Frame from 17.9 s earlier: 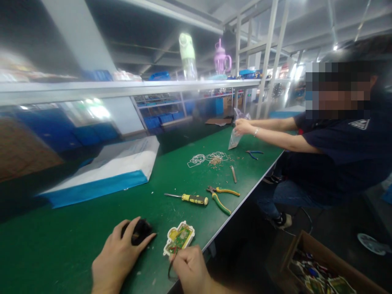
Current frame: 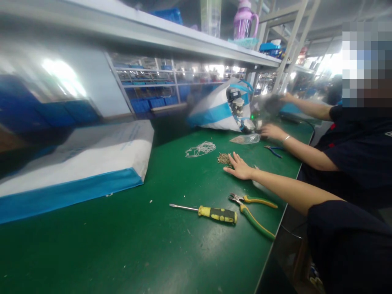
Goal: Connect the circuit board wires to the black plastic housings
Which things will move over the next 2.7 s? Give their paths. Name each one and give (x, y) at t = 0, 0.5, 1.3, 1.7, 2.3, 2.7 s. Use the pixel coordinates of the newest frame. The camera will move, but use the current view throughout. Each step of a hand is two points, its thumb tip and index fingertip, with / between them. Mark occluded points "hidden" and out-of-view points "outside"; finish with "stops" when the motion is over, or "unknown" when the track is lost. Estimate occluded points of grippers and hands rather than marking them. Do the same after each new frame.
right hand: (224, 168)/(229, 154) (219, 147)/(217, 143) (290, 169)/(286, 167) (291, 180)/(289, 178) (257, 192)/(254, 182) (239, 195)/(239, 184)

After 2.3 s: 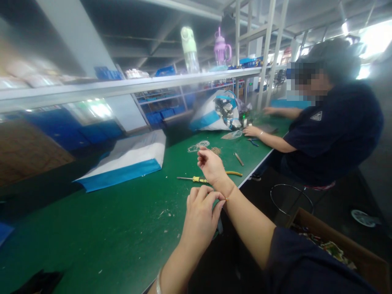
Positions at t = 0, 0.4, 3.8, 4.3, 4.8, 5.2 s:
right hand: (200, 153)/(200, 150) (198, 158)/(199, 154) (211, 153)/(210, 151) (225, 180)/(220, 169) (226, 178)/(223, 170) (222, 178)/(220, 165)

